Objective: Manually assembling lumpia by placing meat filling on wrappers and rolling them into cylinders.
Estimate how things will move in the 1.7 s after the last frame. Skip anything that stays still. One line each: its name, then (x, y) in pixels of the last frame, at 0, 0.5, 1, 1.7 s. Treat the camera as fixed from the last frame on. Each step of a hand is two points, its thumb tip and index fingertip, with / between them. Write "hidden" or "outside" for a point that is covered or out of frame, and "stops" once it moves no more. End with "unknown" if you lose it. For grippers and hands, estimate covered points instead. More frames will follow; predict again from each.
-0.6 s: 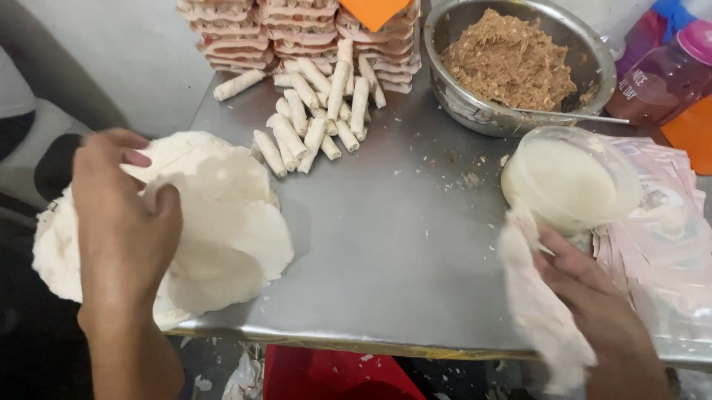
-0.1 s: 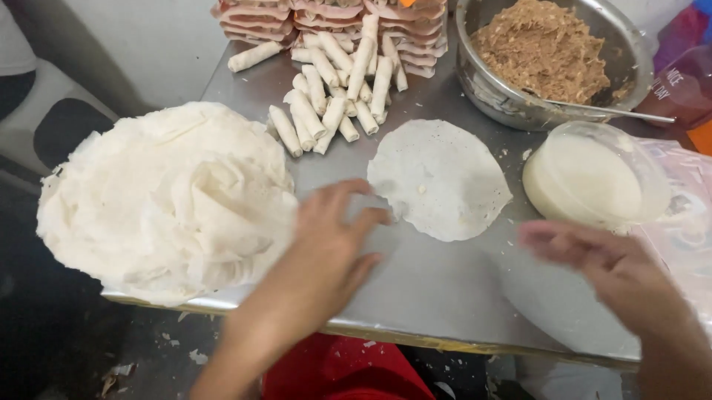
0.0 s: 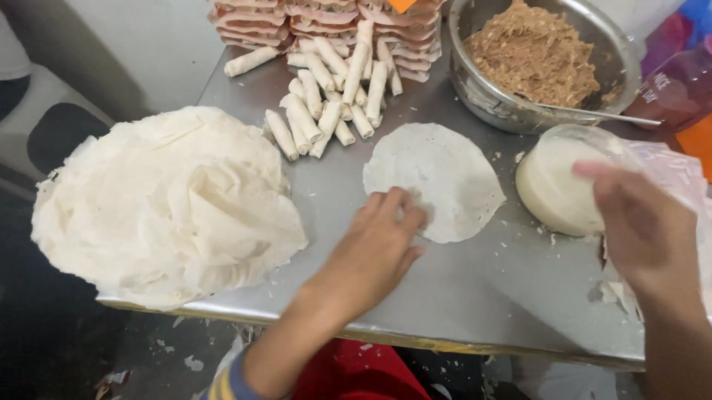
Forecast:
thin round lumpia wrapper: (434, 181) (417, 254) (395, 261) (395, 258)
left hand: (421, 251)/(425, 228) (452, 344)/(440, 325) (444, 353)/(438, 281) (440, 333)/(442, 316)
right hand: (588, 194)/(568, 182) (583, 146)/(536, 151) (401, 246)/(373, 222) (400, 211)/(378, 184)

